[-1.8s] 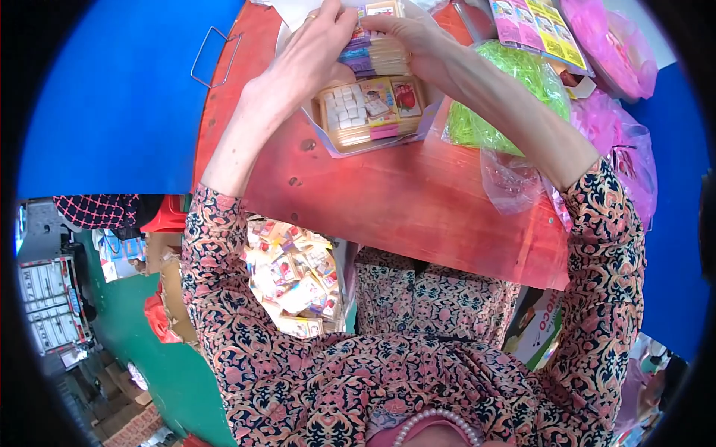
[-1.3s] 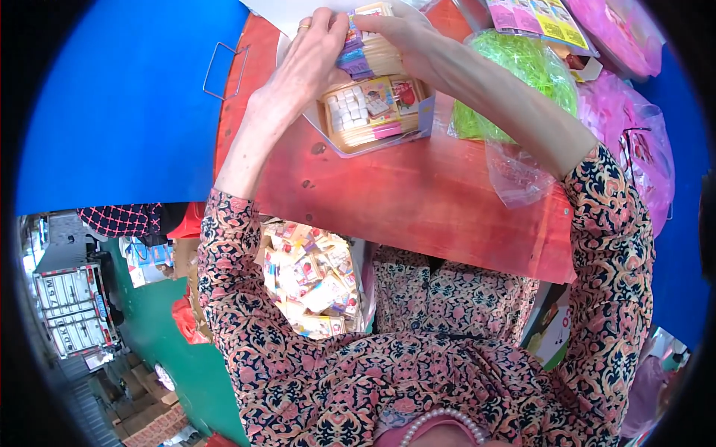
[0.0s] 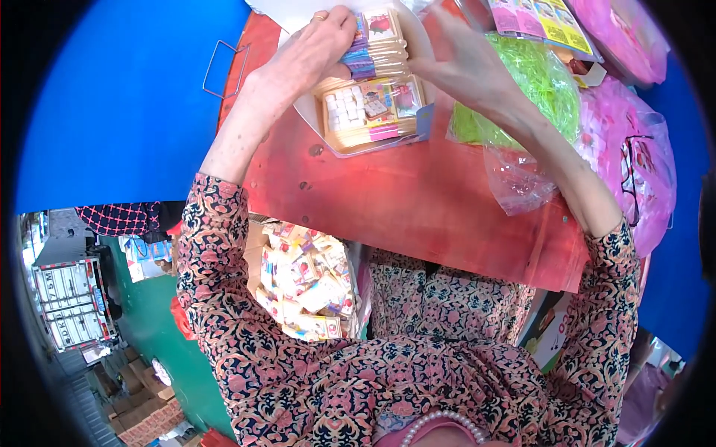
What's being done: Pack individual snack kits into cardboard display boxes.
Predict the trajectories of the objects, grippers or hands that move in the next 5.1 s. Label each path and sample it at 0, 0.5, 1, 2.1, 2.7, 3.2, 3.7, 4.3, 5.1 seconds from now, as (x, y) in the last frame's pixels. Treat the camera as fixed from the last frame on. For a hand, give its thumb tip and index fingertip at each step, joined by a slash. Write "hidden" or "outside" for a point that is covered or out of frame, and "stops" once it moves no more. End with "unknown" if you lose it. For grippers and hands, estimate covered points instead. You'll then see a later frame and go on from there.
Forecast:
cardboard display box: (364, 80) (368, 74) (366, 70) (366, 61) (369, 64) (395, 87) stops
stack of purple and blue snack kits: (362, 47) (366, 42) (367, 40) (356, 28) (362, 37) (370, 41) (304, 111) hidden hidden
left hand: (345, 64)/(360, 24) (348, 62)/(360, 20) (349, 46)/(364, 23) (256, 41)/(314, 35) (296, 44)/(299, 20) (296, 35)/(307, 26) (265, 277)/(269, 276) (302, 352)/(304, 353) (298, 349)/(315, 348)
right hand: (424, 45)/(423, 22) (422, 69)/(412, 53) (427, 65)/(416, 55) (395, 14)/outside (389, 33)/(370, 26) (389, 35)/(369, 26) (328, 129)/(299, 104) (382, 233)/(352, 230) (390, 230)/(358, 227)

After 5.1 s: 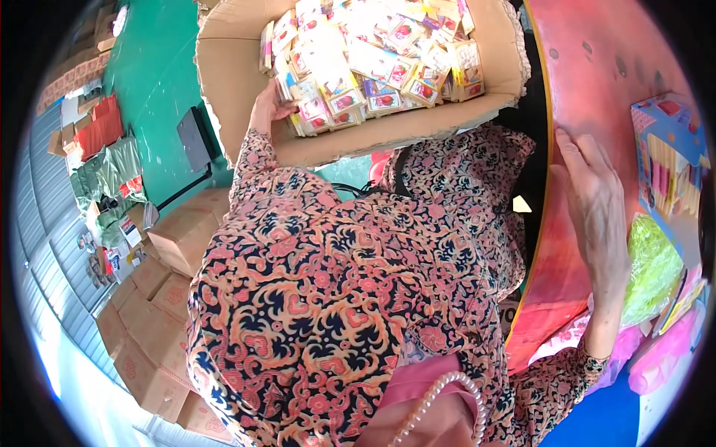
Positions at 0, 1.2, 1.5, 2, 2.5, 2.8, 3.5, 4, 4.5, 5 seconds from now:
stack of multicolored snack kits: hidden (318, 100) (331, 95) (327, 95) (353, 92) (390, 80) (378, 76) (459, 69) (594, 187) (601, 197)
left hand: (275, 76)/(289, 89) (322, 108)/(319, 94) (341, 100)/(328, 88) (334, 99)/(332, 86) (358, 91)/(359, 86) (400, 84)/(400, 79) (363, 76)/(370, 71) (413, 79)/(436, 55) (547, 217)/(585, 167) (573, 229)/(626, 133)
right hand: (567, 171)/(564, 130) (566, 159)/(561, 121) (568, 159)/(564, 121) (567, 152)/(564, 116) (567, 157)/(566, 120) (570, 160)/(571, 121) (563, 155)/(564, 119) (505, 179)/(560, 98) (579, 254)/(657, 243) (585, 237)/(637, 213)

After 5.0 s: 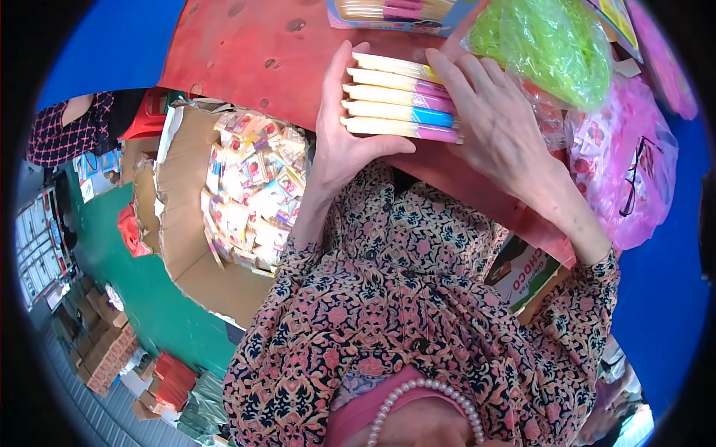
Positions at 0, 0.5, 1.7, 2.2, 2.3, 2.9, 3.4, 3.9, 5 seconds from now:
cardboard display box: (401, 13) (401, 13) outside outside outside outside outside outside outside
stack of multicolored snack kits: (403, 98) (409, 86) outside outside outside outside outside outside outside
left hand: (419, 150)/(346, 46) (428, 134)/(359, 38) outside outside outside outside outside outside outside

